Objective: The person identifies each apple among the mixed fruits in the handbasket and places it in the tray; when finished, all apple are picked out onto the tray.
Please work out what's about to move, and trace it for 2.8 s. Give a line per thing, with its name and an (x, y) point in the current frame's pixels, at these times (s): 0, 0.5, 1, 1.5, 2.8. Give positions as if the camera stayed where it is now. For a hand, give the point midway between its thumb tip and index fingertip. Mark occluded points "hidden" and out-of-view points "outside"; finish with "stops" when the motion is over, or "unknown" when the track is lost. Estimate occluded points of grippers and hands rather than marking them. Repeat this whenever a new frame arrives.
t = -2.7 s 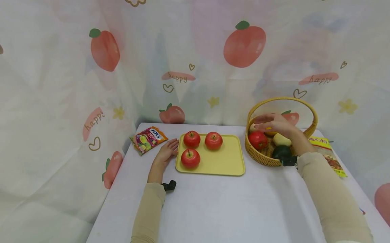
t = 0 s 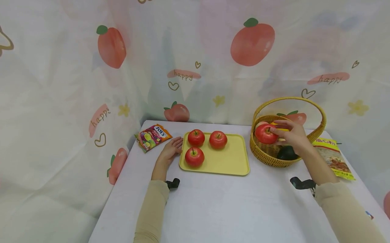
red apple: (266, 134) (256, 138) (243, 142) (233, 147) (220, 157)
right hand: (278, 125) (268, 130) (255, 134) (244, 139) (229, 149)

